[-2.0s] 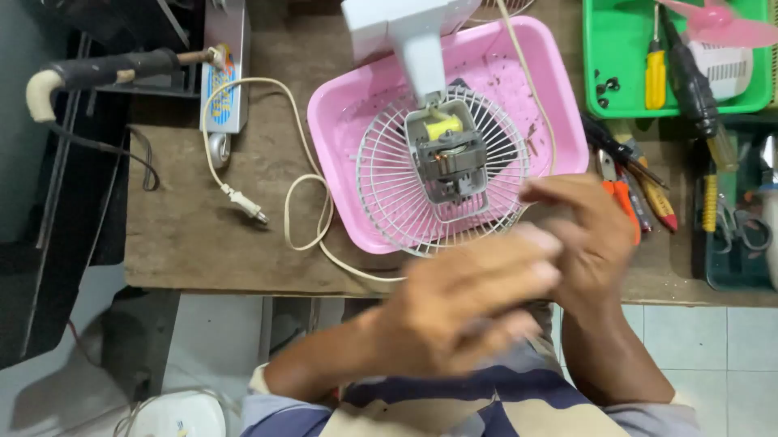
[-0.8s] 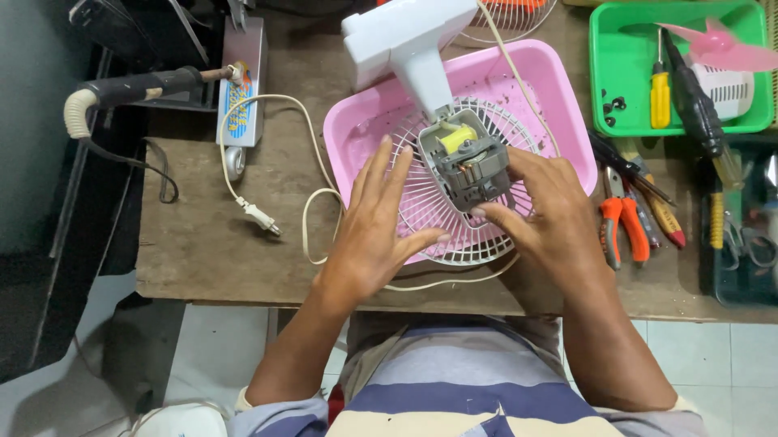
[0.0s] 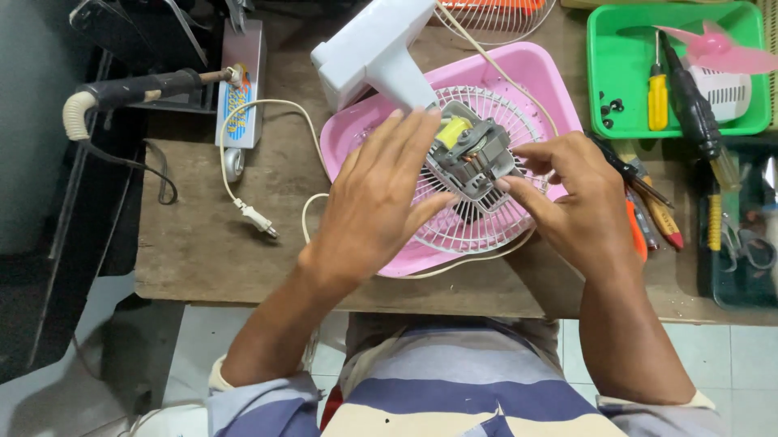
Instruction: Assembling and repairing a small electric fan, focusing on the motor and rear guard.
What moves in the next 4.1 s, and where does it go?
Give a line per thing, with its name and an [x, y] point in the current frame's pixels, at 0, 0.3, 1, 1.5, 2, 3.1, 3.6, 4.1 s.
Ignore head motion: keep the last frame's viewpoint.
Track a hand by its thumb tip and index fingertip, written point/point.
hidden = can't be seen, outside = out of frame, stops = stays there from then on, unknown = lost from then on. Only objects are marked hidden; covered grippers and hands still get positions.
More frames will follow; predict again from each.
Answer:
white desk fan body with rear guard: [419, 100] [412, 89] [393, 71] [394, 70] [400, 66] [423, 99] stops
fan motor with yellow coil: [472, 152] [480, 161] [459, 134] [462, 131] [467, 126] stops
black-handled screwdriver: [626, 169] [626, 169] [626, 169] [626, 169] hidden [596, 144] [713, 117] [688, 184]
left hand: [457, 201]/[437, 114] [465, 198]/[508, 116] [446, 175]/[490, 98] [453, 174]/[495, 94] [457, 166]/[496, 92] [458, 177]/[446, 102] [459, 177]/[436, 123] [463, 160]/[443, 117]
right hand: [501, 179]/[516, 153] [491, 181]/[496, 174] [483, 156]/[491, 153] [503, 159]/[503, 159] [590, 136]/[588, 133] [593, 160]/[610, 146] [691, 141]/[726, 114] [665, 194]/[674, 176]

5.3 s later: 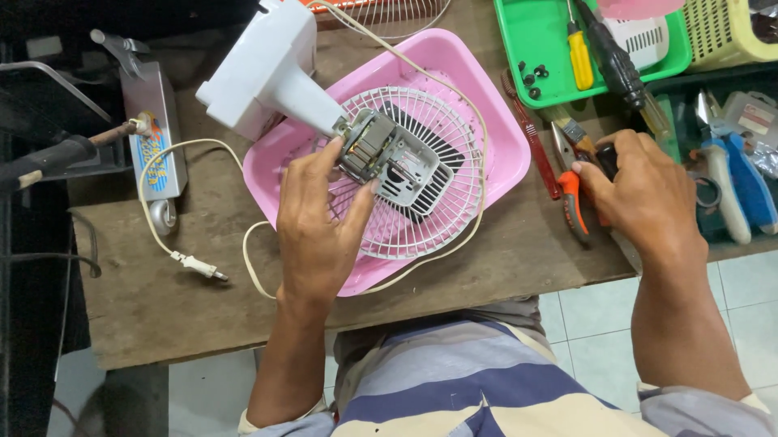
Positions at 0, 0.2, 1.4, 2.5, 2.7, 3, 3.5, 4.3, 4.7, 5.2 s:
orange-handled pliers: [571, 186] [571, 186] [571, 186] [575, 208] [576, 208] [606, 172] [576, 61] [562, 44] stops
black-handled screwdriver: [607, 158] [608, 156] [608, 151] [571, 157] [569, 160] [608, 118] outside [571, 150] [593, 176] [596, 13]
clear tester screwdriver with red shaft: [569, 180] [569, 180] [569, 180] [569, 180] [569, 180] [569, 180] [569, 180] [569, 180] [576, 165] [605, 56]
left hand: [371, 181]/[337, 141] [370, 184]/[329, 138] [360, 185]/[331, 145] [357, 186]/[330, 150] [355, 184]/[330, 151] stops
right hand: [578, 164]/[605, 153] [593, 160]/[607, 150] [592, 161]/[606, 148] [563, 170]/[593, 167] [562, 173]/[593, 168] [593, 129]/[617, 133] [546, 24]/[576, 17] [585, 163]/[586, 153] [595, 198]/[606, 168] [599, 40]/[623, 28]

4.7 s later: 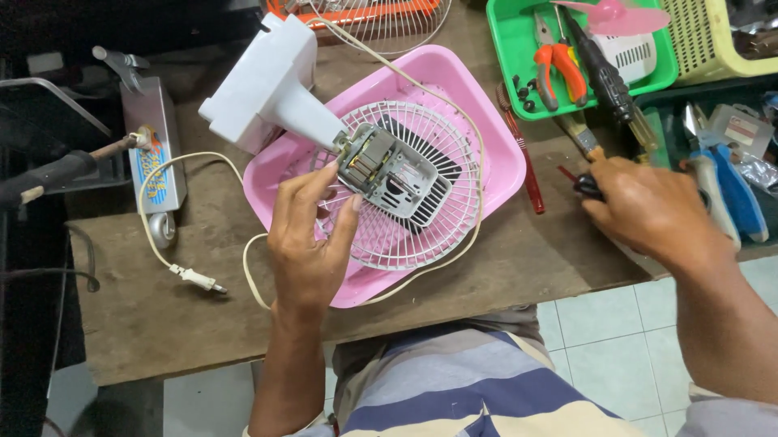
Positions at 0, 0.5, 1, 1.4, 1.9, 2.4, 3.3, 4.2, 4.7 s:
orange-handled pliers: [554, 59] [554, 59] [555, 70] [563, 76] [561, 85] [558, 90] [547, 54] [742, 164] [703, 163]
black-handled screwdriver: [587, 186] [586, 30] [547, 24] [527, 24] [548, 33] [517, 30] [541, 64] outside [696, 192]
clear tester screwdriver with red shaft: [571, 177] [596, 72] [568, 77] [537, 71] [516, 75] [519, 78] hidden [763, 232] hidden
left hand: [353, 196]/[334, 165] [352, 199]/[331, 168] [351, 199]/[331, 169] [349, 200]/[329, 170] [351, 198]/[332, 168] [347, 201]/[329, 171] [524, 288]/[528, 263] [425, 300]/[426, 281] [421, 292]/[421, 271]
right hand: [589, 207]/[600, 178] [590, 55]/[613, 43] [549, 52]/[574, 33] [517, 55]/[545, 31] [538, 65]/[560, 56] [523, 58]/[529, 38] [527, 77]/[559, 60] [736, 190]/[756, 178] [667, 194]/[708, 198]

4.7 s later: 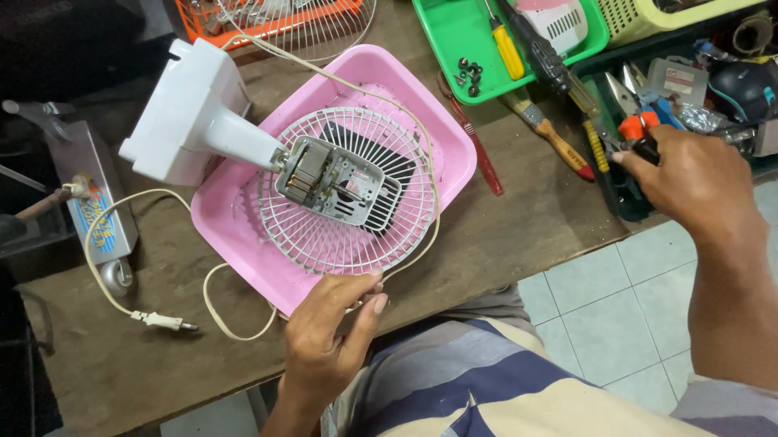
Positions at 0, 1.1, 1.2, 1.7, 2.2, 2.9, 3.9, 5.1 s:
orange-handled pliers: [637, 124] [643, 108] [644, 111] [627, 131] stops
black-handled screwdriver: [646, 149] [671, 128] [703, 114] [707, 98] [689, 98] [684, 81] [618, 76] [520, 158]
clear tester screwdriver with red shaft: hidden hidden hidden [688, 84] [669, 98] [671, 120] [580, 114] [458, 242]
left hand: [379, 298]/[375, 277] [383, 296]/[378, 275] [383, 295]/[379, 275] [384, 296]/[380, 273] [397, 295]/[395, 274] [397, 295]/[395, 274] [429, 287]/[431, 261] [487, 305]/[454, 250]
right hand: [619, 156]/[659, 153] [635, 130]/[670, 127] [667, 118]/[693, 112] [667, 122]/[688, 132] [654, 118]/[662, 120] [650, 102]/[665, 92] [569, 100]/[572, 81] [464, 262]/[439, 267]

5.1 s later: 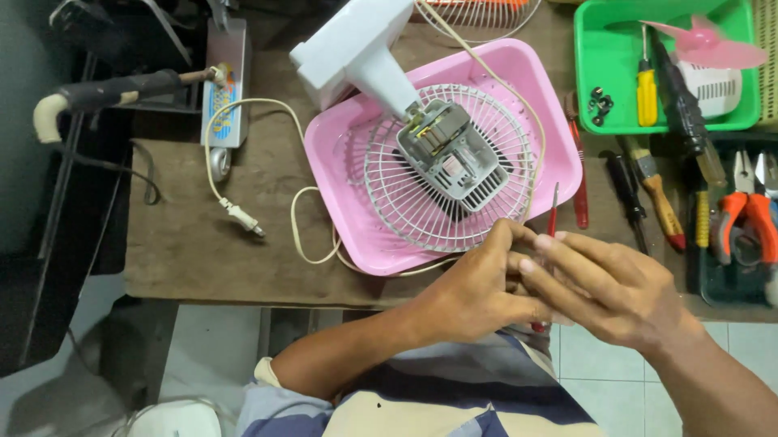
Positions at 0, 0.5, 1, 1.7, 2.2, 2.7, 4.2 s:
white desk fan body with rear guard: [402, 103] [402, 103] [402, 103] [445, 140] [446, 137] [438, 139] [432, 143]
fan motor with yellow coil: [435, 131] [437, 132] [436, 137] [419, 107] [419, 109] [416, 103] [416, 102]
clear tester screwdriver with red shaft: [547, 249] [617, 106] [516, 91] [492, 76] [488, 74] hidden [469, 66]
left hand: [558, 316]/[538, 256] [451, 182]/[430, 107] [450, 191]/[470, 106] [431, 140]/[436, 65] [425, 137]/[432, 68] [407, 118]/[420, 57] [411, 109]/[417, 61]
right hand: [545, 270]/[522, 264] [595, 118]/[609, 58] [533, 37]/[539, 76] [557, 55]/[536, 84] [530, 58]/[511, 89] unknown

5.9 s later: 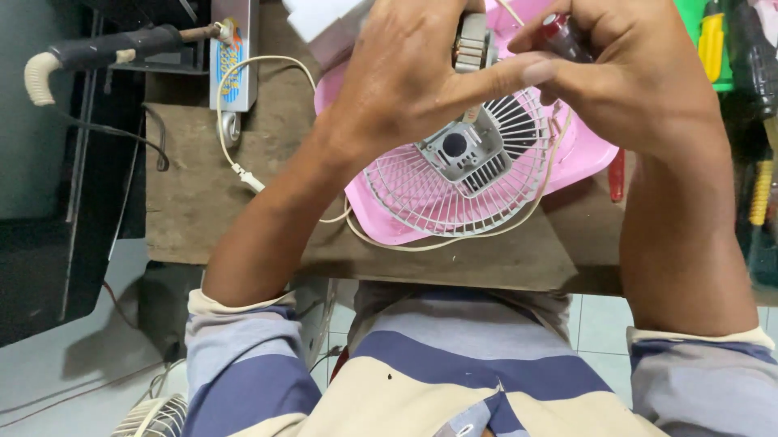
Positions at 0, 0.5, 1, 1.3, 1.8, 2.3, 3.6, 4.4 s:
white desk fan body with rear guard: [440, 148] [398, 68] stops
fan motor with yellow coil: [472, 49] [456, 116] [457, 128] [457, 120] [462, 139] stops
clear tester screwdriver with red shaft: [563, 36] [521, 120] [522, 137] [529, 136] [548, 138] [616, 101] [614, 124] [603, 132]
left hand: [542, 74]/[494, 29] [500, 177]/[473, 79] [476, 211]/[487, 69] [335, 142]/[331, 167] [355, 168]/[338, 200] [388, 169]/[381, 181] [465, 196]/[415, 105] [444, 177]/[413, 109]
right hand: [516, 55]/[520, 55] [485, 142]/[491, 132] [491, 156]/[500, 148] [497, 155]/[506, 144] [519, 152]/[527, 141] [587, 111]/[580, 84] [704, 94]/[675, 114] [665, 115]/[662, 128]

